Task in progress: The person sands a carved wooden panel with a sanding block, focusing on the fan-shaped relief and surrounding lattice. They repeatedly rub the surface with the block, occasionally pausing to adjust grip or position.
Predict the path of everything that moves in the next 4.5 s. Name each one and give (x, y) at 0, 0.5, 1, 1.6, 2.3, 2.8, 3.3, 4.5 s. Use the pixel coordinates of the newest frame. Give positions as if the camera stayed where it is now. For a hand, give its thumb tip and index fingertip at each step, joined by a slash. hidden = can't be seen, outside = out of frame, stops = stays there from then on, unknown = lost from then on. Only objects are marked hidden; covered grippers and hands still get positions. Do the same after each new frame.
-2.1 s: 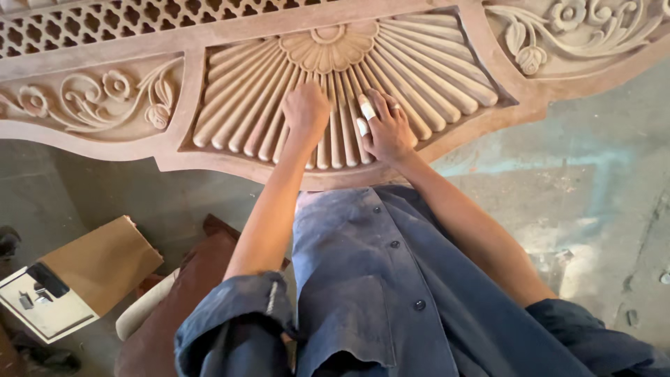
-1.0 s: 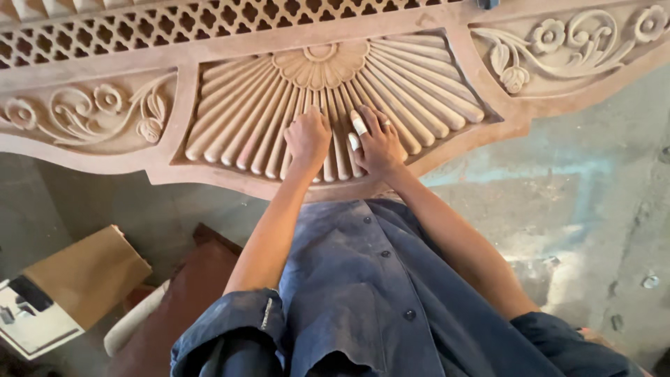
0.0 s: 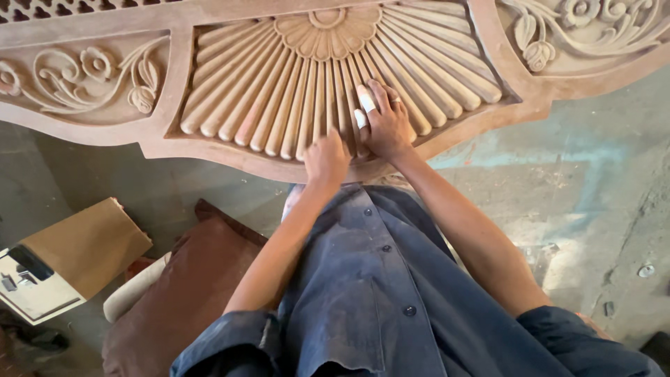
left hand: (341, 141)/(334, 141) (337, 145)/(332, 146) (356, 124)/(348, 122) (353, 138)/(343, 136) (354, 150)/(345, 155) (354, 54)/(348, 60) (374, 45)/(365, 51) (401, 84)/(397, 89)
right hand: (359, 112)/(361, 86) (357, 112)/(359, 89) (384, 125)/(386, 107) (381, 121)/(382, 102) (385, 116)/(383, 83) (397, 118)/(392, 99) (414, 72)/(411, 61) (415, 84)/(420, 83)

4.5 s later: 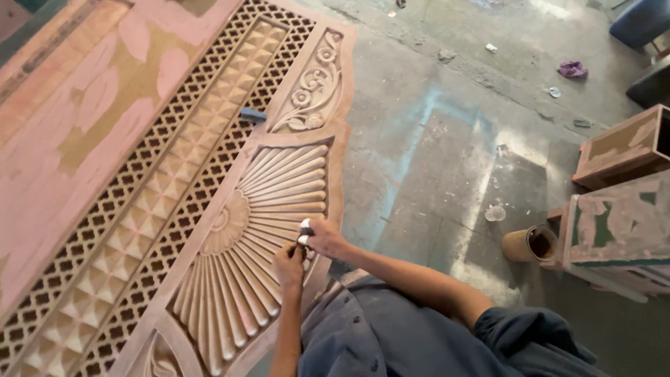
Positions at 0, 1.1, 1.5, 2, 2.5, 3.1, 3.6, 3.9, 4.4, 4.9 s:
small grey folded sandpaper piece: (301, 245) (275, 238) (266, 235) (262, 240) (258, 244) (264, 232) (263, 234) (271, 235) (275, 238) (249, 221)
left hand: (299, 243)/(302, 246) (291, 268)/(275, 258) (296, 270)/(276, 259) (291, 268)/(272, 259) (296, 272)/(278, 262) (293, 270)/(276, 260) (295, 272)/(277, 261) (292, 271)/(274, 261) (291, 270)/(273, 259) (290, 259)/(274, 251)
right hand: (302, 237)/(305, 233) (318, 257)/(310, 246) (280, 243)/(274, 235) (285, 250)/(274, 236) (267, 249)/(249, 227) (277, 238)/(268, 223) (262, 242)/(263, 215) (264, 239)/(268, 217) (282, 246)/(274, 233) (263, 222)/(255, 223)

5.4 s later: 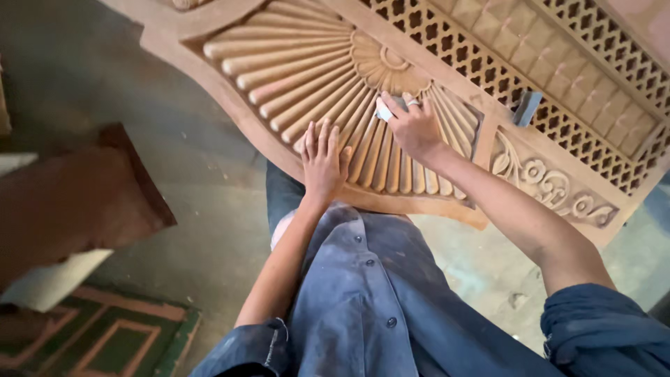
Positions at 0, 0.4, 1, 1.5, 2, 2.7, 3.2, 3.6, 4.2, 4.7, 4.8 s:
small grey folded sandpaper piece: (398, 104) (394, 119) (375, 143) (395, 100) (373, 145) (385, 122) (367, 148) (370, 145) (401, 97) (404, 95) (382, 133)
right hand: (397, 121)/(384, 105) (388, 144)/(375, 126) (376, 153)/(362, 136) (383, 138)/(374, 118) (378, 149)/(364, 134) (382, 139)/(369, 123) (383, 161)/(363, 143) (377, 152)/(359, 134) (395, 125)/(381, 110) (403, 120)/(393, 91) (390, 141)/(373, 123)

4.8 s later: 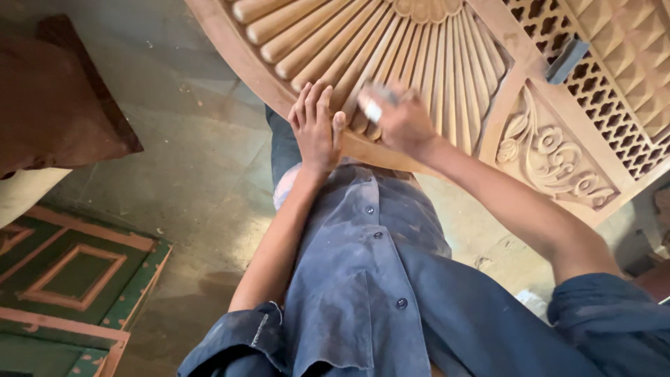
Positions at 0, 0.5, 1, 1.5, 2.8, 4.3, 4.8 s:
small grey folded sandpaper piece: (383, 94) (389, 87) (374, 91) (375, 68) (392, 73) (388, 50) (379, 40)
left hand: (340, 112)/(326, 87) (339, 110)/(325, 86) (329, 107)/(319, 85) (323, 105)/(314, 83) stops
right hand: (392, 104)/(374, 81) (392, 96)/(370, 87) (375, 111)/(352, 91) (368, 106)/(362, 74) (389, 108)/(376, 86) (398, 66)/(378, 60) (397, 48)/(389, 47)

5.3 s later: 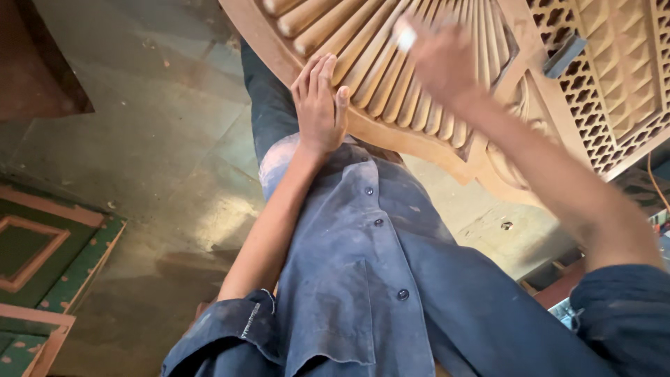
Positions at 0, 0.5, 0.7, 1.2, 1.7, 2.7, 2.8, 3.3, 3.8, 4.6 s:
small grey folded sandpaper piece: (397, 62) (389, 104) (408, 35) (389, 88) (377, 102) (404, 47) (413, 60) (412, 46) outside (422, 55)
left hand: (344, 87)/(329, 56) (350, 84)/(337, 54) (350, 87)/(338, 57) (351, 87)/(341, 56) (360, 95)/(358, 62) (345, 100)/(348, 84) (353, 92)/(352, 78) (361, 91)/(361, 76) (366, 89)/(368, 72) (369, 79)/(391, 78)
right hand: (418, 51)/(400, 33) (398, 102)/(377, 82) (413, 82)/(401, 57) (401, 97)/(382, 76) (389, 126)/(372, 102) (390, 80)/(402, 73) (391, 89)/(402, 80) (390, 78)/(399, 75) (404, 41)/(411, 33) (406, 81)/(431, 60)

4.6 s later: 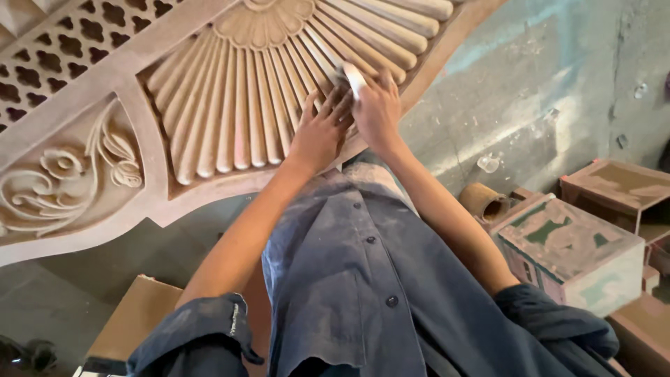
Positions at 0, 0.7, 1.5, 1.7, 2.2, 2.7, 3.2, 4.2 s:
small grey folded sandpaper piece: (343, 75) (353, 66) (364, 80) (386, 96) (367, 77) (346, 57) (320, 50) (311, 30)
left hand: (342, 131)/(352, 107) (350, 129)/(351, 105) (343, 116)/(337, 85) (344, 118)/(341, 87) (352, 106)/(351, 75) (336, 106)/(334, 76) (330, 112)/(328, 79) (327, 111)/(326, 78)
right hand: (359, 97)/(350, 68) (364, 88)/(356, 57) (379, 104)/(370, 75) (399, 123)/(392, 97) (409, 115)/(401, 91) (362, 87)/(356, 56) (351, 79)/(337, 55) (336, 57)/(332, 51)

